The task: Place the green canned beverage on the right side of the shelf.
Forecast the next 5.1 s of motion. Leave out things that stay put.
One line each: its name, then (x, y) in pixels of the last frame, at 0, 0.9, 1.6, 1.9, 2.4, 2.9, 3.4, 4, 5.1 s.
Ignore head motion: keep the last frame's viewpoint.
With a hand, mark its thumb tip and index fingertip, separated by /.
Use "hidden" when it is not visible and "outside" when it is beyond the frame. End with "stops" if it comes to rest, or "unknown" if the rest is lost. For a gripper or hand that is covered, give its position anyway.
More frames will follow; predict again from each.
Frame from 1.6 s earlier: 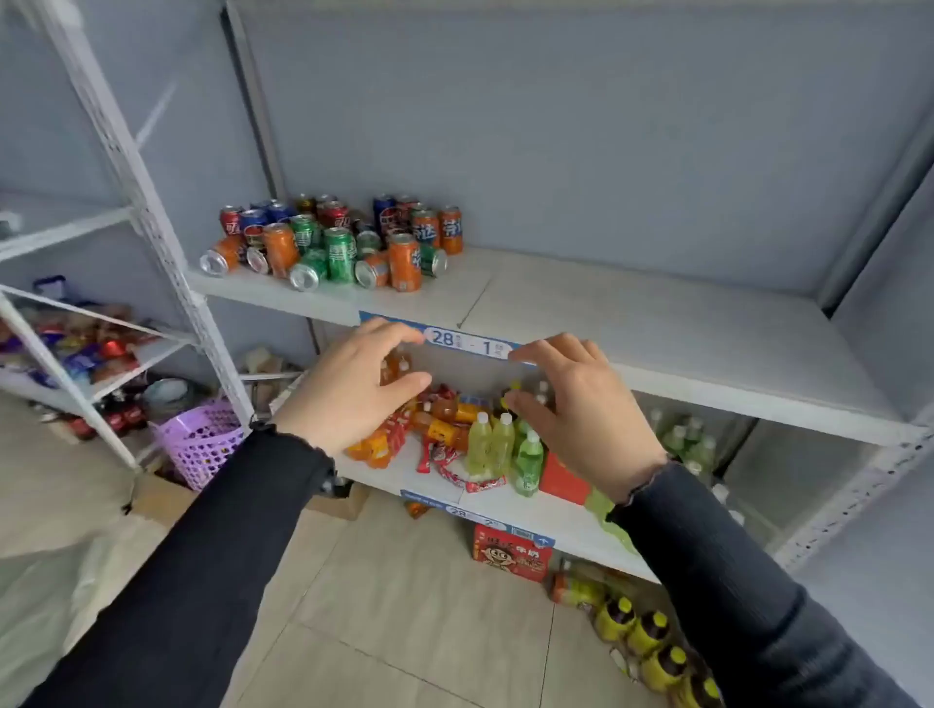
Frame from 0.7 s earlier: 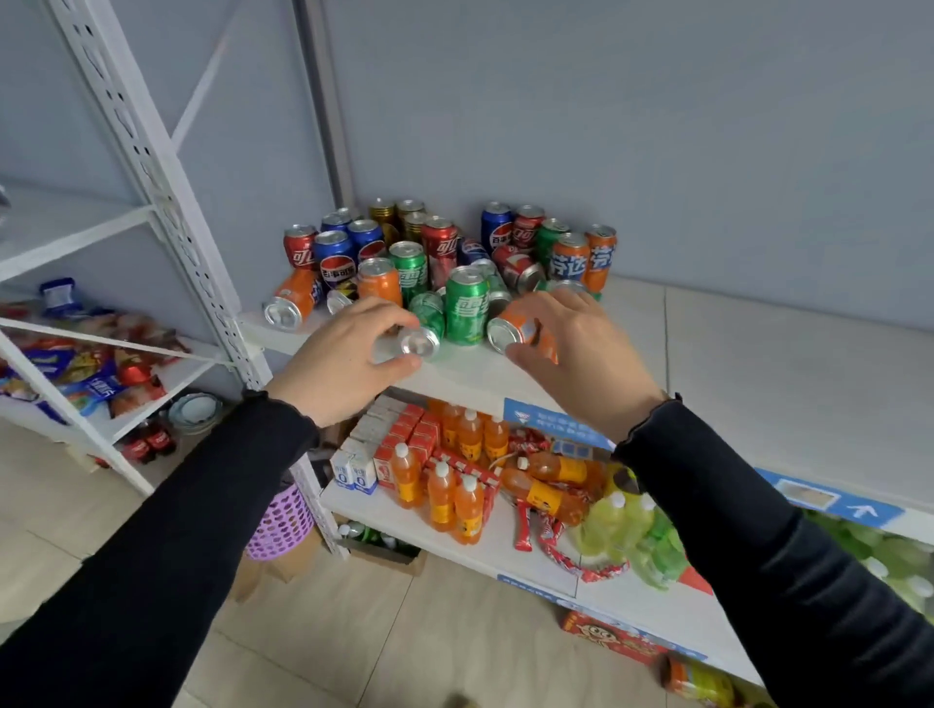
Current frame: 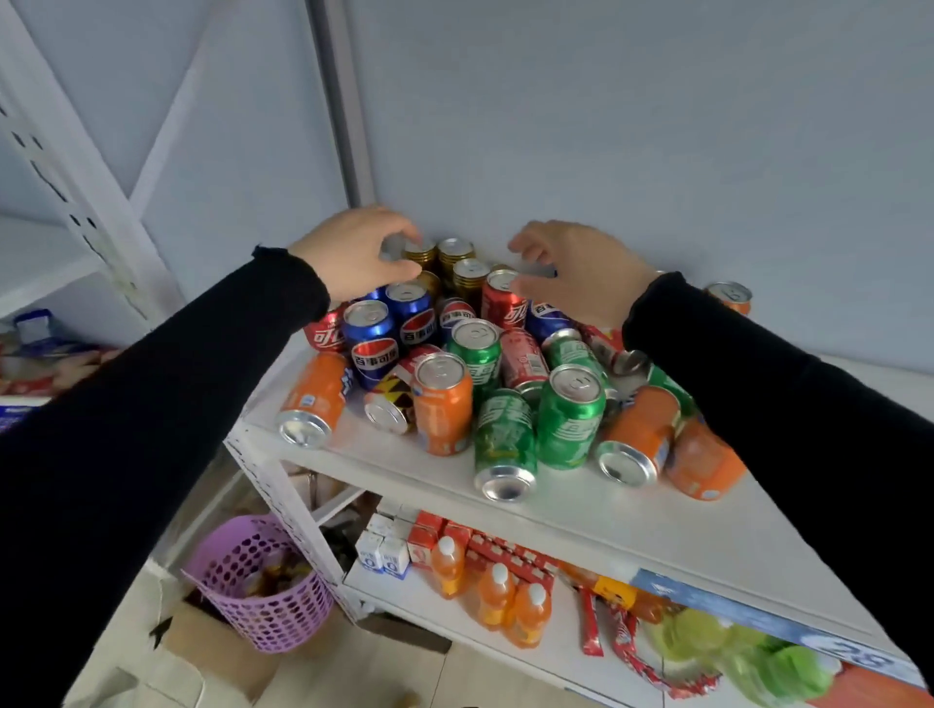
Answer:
blue Pepsi can: (549, 321) (549, 321) (549, 321) (549, 321) (549, 321) (549, 324) (550, 316) (548, 304) (555, 300)
left hand: (417, 264)/(419, 240) (421, 288)/(422, 272) (421, 289)/(427, 263) (425, 276)/(419, 257) (447, 276)/(443, 267) (470, 314)/(449, 300) (472, 318)/(448, 305) (468, 304)/(462, 276) (421, 366)/(446, 341)
right hand: (516, 281)/(515, 251) (511, 260)/(507, 246) (507, 282)/(497, 256) (511, 262)/(516, 255) (535, 267)/(525, 269) (546, 318)/(529, 281) (538, 318)/(538, 281) (553, 309)/(560, 285) (565, 370)/(563, 339)

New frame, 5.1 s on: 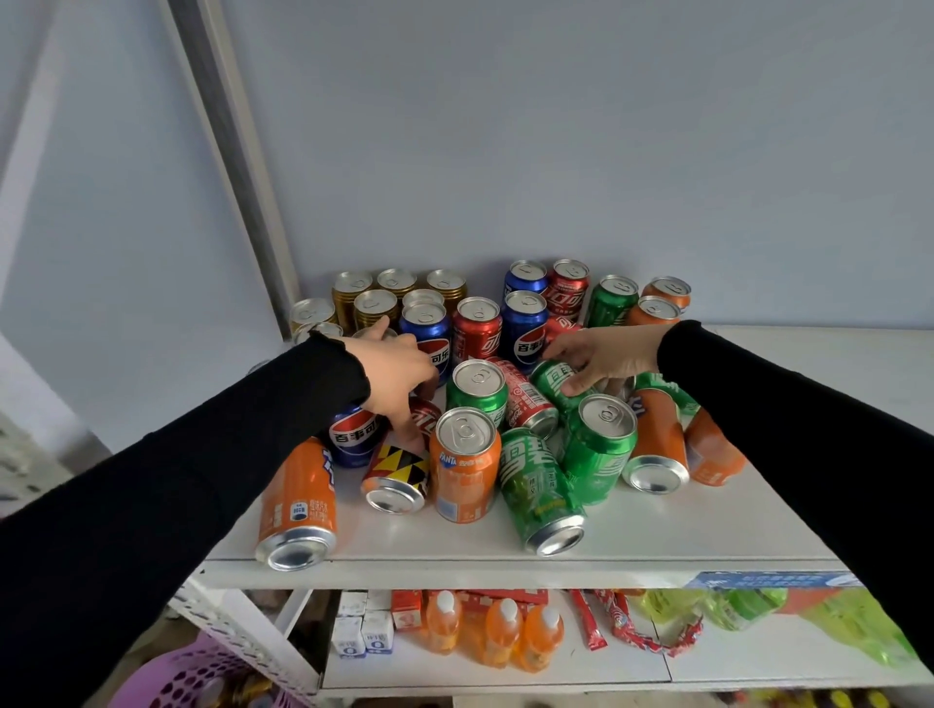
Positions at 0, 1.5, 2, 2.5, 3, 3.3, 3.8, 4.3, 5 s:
green Sprite can: (540, 492) (540, 492) (540, 492) (540, 492) (540, 492) (540, 492) (544, 498) (541, 503) (564, 483)
green Sprite can: (558, 384) (582, 366) stops
green Sprite can: (665, 388) (665, 388) (665, 388) (665, 388) (665, 388) (665, 388) (665, 377) (721, 404) (722, 370)
red cola can with yellow and black pattern: (400, 463) hidden hidden hidden (408, 401) stops
red cola can: (524, 397) (524, 397) (521, 392) (510, 388) (518, 363) stops
red cola can: (560, 334) (560, 334) (580, 353) (581, 353) (575, 319) stops
left hand: (415, 424)/(428, 388) (549, 356)/(527, 327) (552, 387)/(499, 372) (550, 394)/(498, 353) (520, 358)/(516, 339) (533, 364)/(525, 332) (565, 471)/(534, 430) (575, 498)/(523, 427) (596, 516)/(548, 436)
right hand: (562, 391)/(543, 358) (598, 310)/(588, 301) (576, 340)/(553, 324) (582, 348)/(537, 313) (593, 311)/(600, 298) (635, 304)/(625, 298) (679, 378)/(633, 356) (728, 392)/(658, 372) (725, 397)/(721, 336)

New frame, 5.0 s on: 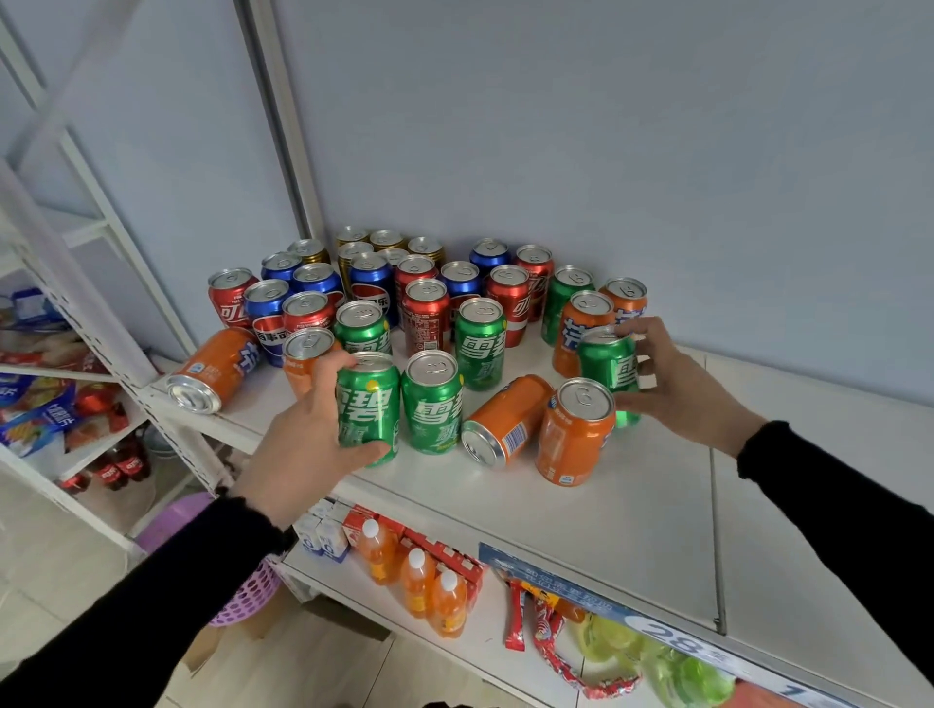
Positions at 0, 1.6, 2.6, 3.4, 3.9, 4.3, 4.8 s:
green Sprite can: (368, 409) (355, 403) (355, 403) (355, 403) (365, 406) (410, 434) outside
green Sprite can: (432, 401) (432, 401) (432, 401) (432, 401) (433, 410) (503, 472) outside
orange Fanta can: (506, 420) (509, 422) (515, 366) stops
orange Fanta can: (215, 369) (223, 379) (261, 353) stops
left hand: (390, 448)/(358, 362) (237, 364)/(224, 362) (270, 385)/(242, 316) (356, 425)/(345, 336) (376, 417)/(359, 364) (428, 456)/(419, 385) outside
right hand: (606, 404)/(615, 338) (467, 432)/(513, 386) (522, 368)/(510, 342) (422, 429)/(475, 383) (400, 438)/(453, 398) (466, 490)/(525, 460) outside

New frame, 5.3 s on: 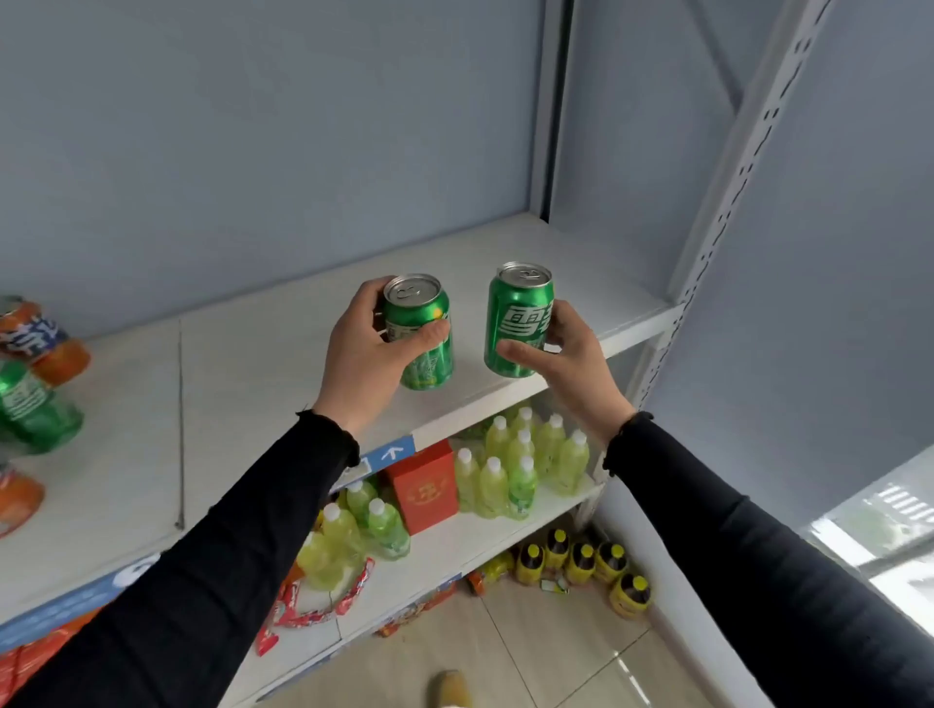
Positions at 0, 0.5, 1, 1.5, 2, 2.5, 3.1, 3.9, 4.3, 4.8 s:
green Sprite can: (419, 331) (470, 259) (485, 223) (486, 210) stops
green Sprite can: (518, 320) (541, 254) (538, 214) (524, 200) stops
orange Fanta can: (15, 499) (15, 499) (15, 499) (15, 499) (15, 499) (15, 499) (15, 499) outside outside outside
left hand: (446, 329)/(414, 291) (493, 251)/(469, 226) (512, 213)/(484, 197) (514, 199)/(486, 185) (501, 209)/(464, 184) (376, 280)/(356, 262) (64, 459)/(39, 429) outside outside outside
right hand: (502, 346)/(522, 313) (529, 274)/(547, 251) (526, 229)/(543, 212) (518, 221)/(523, 196) (520, 220)/(540, 197) (423, 272)/(417, 248) (138, 428)/(133, 395) outside outside outside

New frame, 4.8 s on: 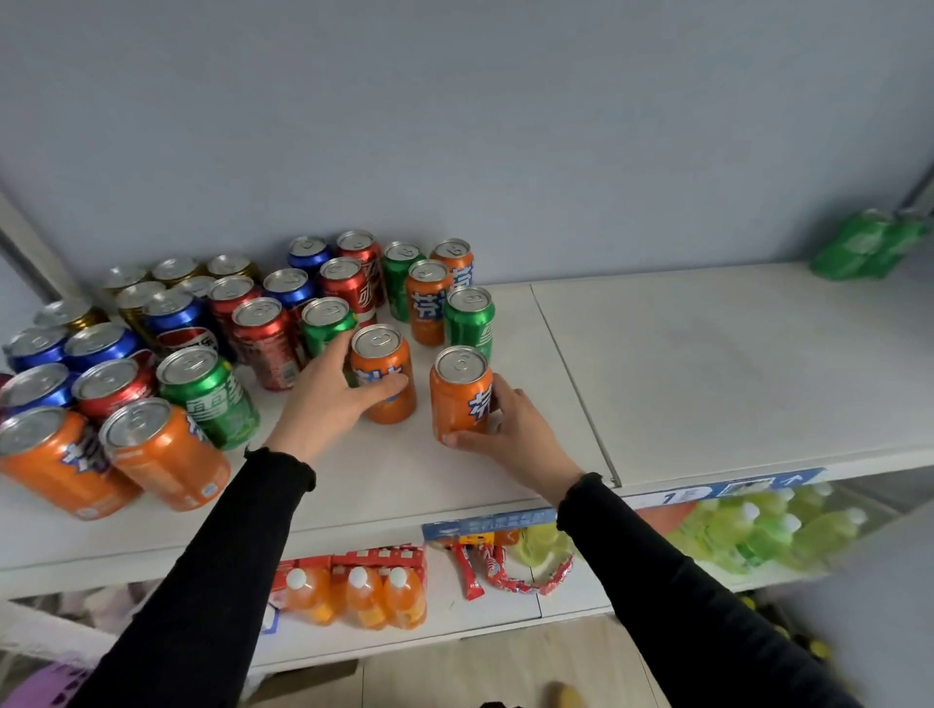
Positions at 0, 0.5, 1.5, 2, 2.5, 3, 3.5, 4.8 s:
orange Fanta can: (461, 394) (620, 377) (837, 269) (809, 252) (805, 250) (816, 246) stops
orange Fanta can: (382, 374) (525, 363) (779, 272) (767, 248) (768, 250) (773, 250) stops
left hand: (408, 380)/(379, 335) (566, 370)/(536, 322) (826, 273)/(793, 248) (808, 247)/(778, 226) (806, 250)/(779, 223) (798, 265)/(770, 234) (706, 325)/(686, 303) (367, 347)/(315, 314)
right hand: (440, 440)/(464, 383) (599, 413)/(625, 377) (826, 291)/(846, 272) (797, 273)/(817, 260) (805, 274)/(824, 263) (830, 278)/(837, 263) (760, 317)/(752, 296) (459, 363)/(471, 328)

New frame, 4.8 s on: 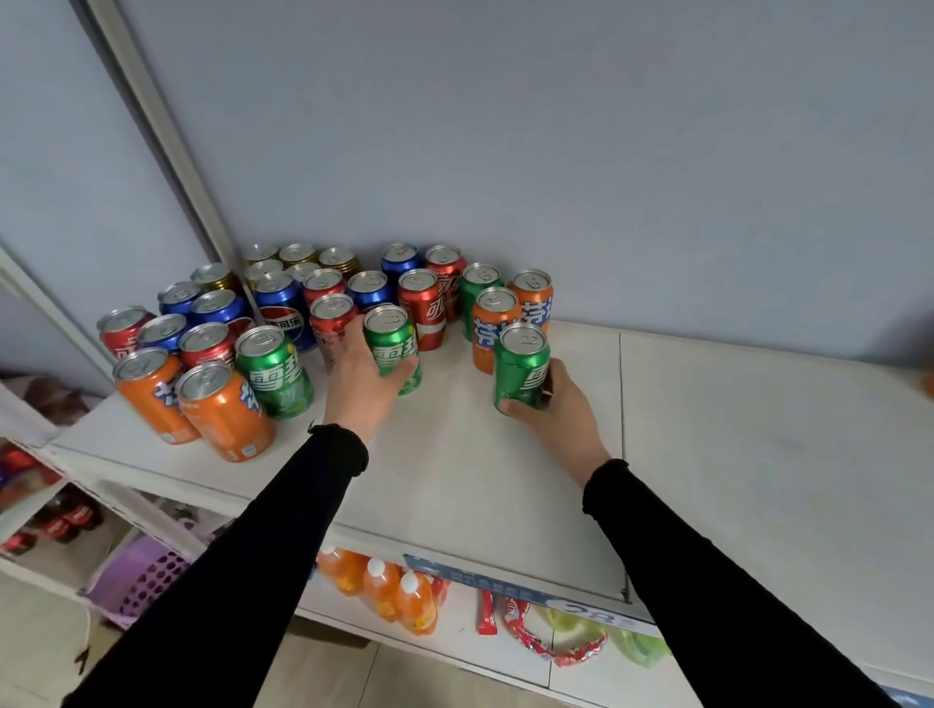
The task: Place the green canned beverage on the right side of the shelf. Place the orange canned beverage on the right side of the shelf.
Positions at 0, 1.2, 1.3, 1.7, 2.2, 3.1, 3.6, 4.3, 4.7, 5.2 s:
green Sprite can: (393, 349) (851, 461) outside outside outside outside outside hidden hidden hidden
green Sprite can: (521, 368) outside outside outside outside outside outside hidden hidden hidden
left hand: (415, 362)/(377, 319) (879, 495)/(838, 409) outside outside outside outside (920, 513)/(896, 475) (419, 556)/(403, 518) (267, 490)/(251, 462) (150, 415)/(97, 386)
right hand: (499, 401)/(526, 367) (933, 545)/outside outside outside outside outside outside (503, 538)/(499, 484) (342, 462)/(344, 417) (221, 455)/(250, 408)

